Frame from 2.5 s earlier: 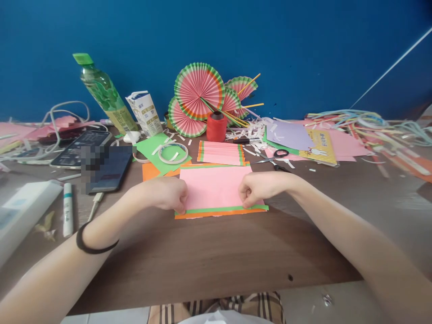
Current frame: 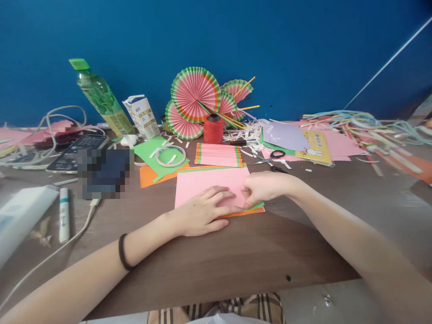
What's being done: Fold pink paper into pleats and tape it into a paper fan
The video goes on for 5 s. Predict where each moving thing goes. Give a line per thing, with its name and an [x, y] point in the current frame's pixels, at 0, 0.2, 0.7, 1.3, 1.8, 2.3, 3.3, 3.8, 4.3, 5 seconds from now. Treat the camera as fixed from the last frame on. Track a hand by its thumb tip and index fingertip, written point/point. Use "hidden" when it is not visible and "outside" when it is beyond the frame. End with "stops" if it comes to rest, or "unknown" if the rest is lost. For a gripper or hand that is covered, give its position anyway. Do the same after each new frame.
large pink sheet with green and orange borders: [215, 190] [214, 190] [215, 190] [213, 190] [201, 218] [198, 232] [209, 210] [209, 214] [204, 206] [205, 113]
pleated pink paper with green and orange ends: [219, 155] [219, 155] [219, 155] [219, 155] [216, 154] [237, 143] [261, 146] stops
left hand: [228, 225]/[241, 210] [228, 225]/[243, 210] [227, 225]/[242, 210] [228, 226]/[243, 207] [231, 232]/[247, 216] [225, 216]/[231, 196] [185, 170]/[184, 168] [185, 170]/[184, 172] [184, 163]/[182, 162] [166, 137]/[165, 139]
right hand: [244, 209]/[253, 203] [246, 210]/[257, 200] [252, 207]/[265, 193] [247, 176]/[249, 178] [228, 165]/[228, 159] [255, 141]/[252, 143] [226, 166]/[224, 166] [228, 168]/[224, 169] [225, 161]/[226, 162] [250, 134]/[248, 134]

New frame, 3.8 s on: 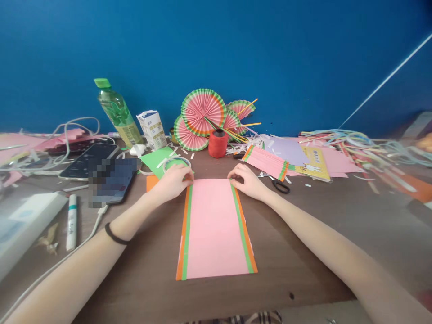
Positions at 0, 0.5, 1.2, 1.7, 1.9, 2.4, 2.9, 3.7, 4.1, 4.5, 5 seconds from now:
large pink sheet with green and orange borders: [215, 225] [210, 217] [220, 135] [213, 172] [212, 177] stops
left hand: [192, 181]/[191, 183] [193, 175]/[191, 174] [184, 154]/[183, 156] [189, 187]/[186, 192] [189, 193]/[187, 198] [192, 196]/[187, 200] stops
right hand: [233, 181]/[229, 182] [231, 174]/[231, 175] [258, 153]/[256, 154] [237, 178]/[236, 180] [235, 194]/[236, 192] [238, 198]/[240, 198] [237, 195]/[240, 197] [237, 203]/[239, 198] [236, 196]/[239, 197] stops

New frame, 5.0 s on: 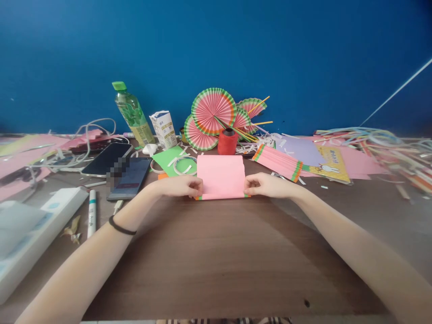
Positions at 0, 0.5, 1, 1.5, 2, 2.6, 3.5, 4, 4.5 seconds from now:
left hand: [202, 196]/[197, 198] [200, 198]/[197, 199] [201, 201]/[196, 202] [200, 202]/[197, 202] [199, 201]/[196, 201] [197, 201]/[201, 198] [201, 202]/[219, 202] [203, 202]/[217, 202] [199, 200]/[204, 203]
right hand: [244, 193]/[248, 194] [245, 196]/[248, 197] [245, 198]/[249, 199] [245, 199]/[251, 198] [244, 199]/[252, 197] [245, 199]/[248, 196] [252, 201]/[225, 202] [247, 205]/[225, 203] [248, 200]/[239, 203]

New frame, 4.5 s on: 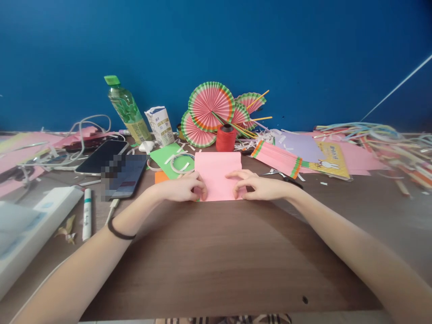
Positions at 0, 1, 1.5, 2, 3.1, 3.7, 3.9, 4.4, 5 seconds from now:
large pink sheet with green and orange borders: [219, 176] [218, 176] [219, 176] [219, 176] [220, 172] [222, 171] [223, 170] [229, 156] [233, 177]
left hand: [197, 198]/[202, 201] [194, 199]/[195, 205] [194, 198]/[195, 205] [192, 198]/[195, 205] [198, 183]/[197, 188] [201, 176]/[198, 181] [202, 174]/[199, 180] [194, 147]/[199, 146] [197, 146]/[199, 147]
right hand: [246, 197]/[238, 201] [247, 200]/[242, 202] [246, 198]/[244, 203] [246, 199]/[244, 202] [247, 191]/[250, 194] [247, 178]/[248, 185] [250, 176]/[249, 184] [269, 148]/[259, 151] [268, 147]/[260, 151]

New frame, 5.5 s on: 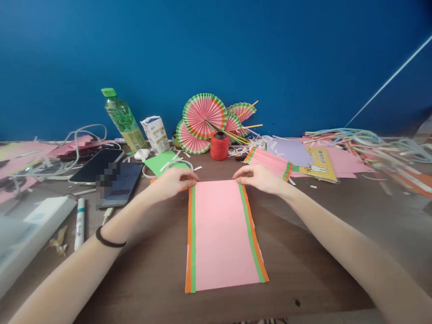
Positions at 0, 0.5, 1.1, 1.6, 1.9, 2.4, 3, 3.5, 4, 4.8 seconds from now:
large pink sheet with green and orange borders: [221, 230] [221, 236] [221, 237] [220, 234] [220, 234] [219, 234] [219, 236] [218, 235] [224, 242] [230, 235]
left hand: [197, 182]/[197, 182] [192, 191]/[195, 193] [191, 190]/[194, 195] [192, 188]/[195, 192] [189, 188]/[195, 192] [191, 196]/[194, 202] [198, 208]/[212, 191] [198, 199]/[202, 194] [202, 194]/[203, 194] [201, 194]/[202, 197]
right hand: [236, 181]/[234, 180] [236, 187]/[234, 191] [241, 188]/[235, 192] [241, 188]/[236, 191] [243, 190]/[237, 194] [243, 199]/[238, 201] [236, 200]/[221, 190] [238, 197]/[234, 197] [233, 192]/[231, 194] [235, 184]/[233, 185]

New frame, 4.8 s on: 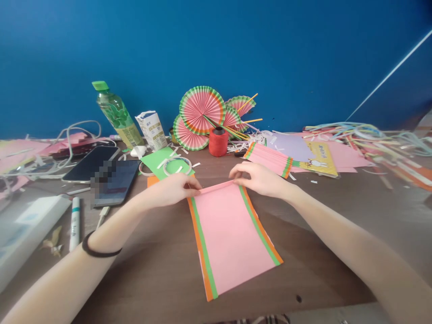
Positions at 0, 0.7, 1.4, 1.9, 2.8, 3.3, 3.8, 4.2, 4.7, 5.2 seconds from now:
large pink sheet with green and orange borders: [229, 233] [217, 172] [218, 183] [219, 187] stops
left hand: [199, 191]/[200, 195] [189, 163]/[193, 160] [199, 195]/[195, 197] [204, 204]/[198, 204] [204, 211]/[197, 210] [203, 211]/[197, 211] [204, 212]/[197, 212] stops
right hand: [235, 180]/[232, 181] [251, 155]/[245, 157] [241, 191]/[242, 193] [242, 204]/[245, 205] [241, 211]/[246, 207] [240, 211]/[246, 206] [241, 212]/[246, 209] [242, 214]/[247, 210] [241, 213]/[247, 210] [241, 213]/[245, 205]

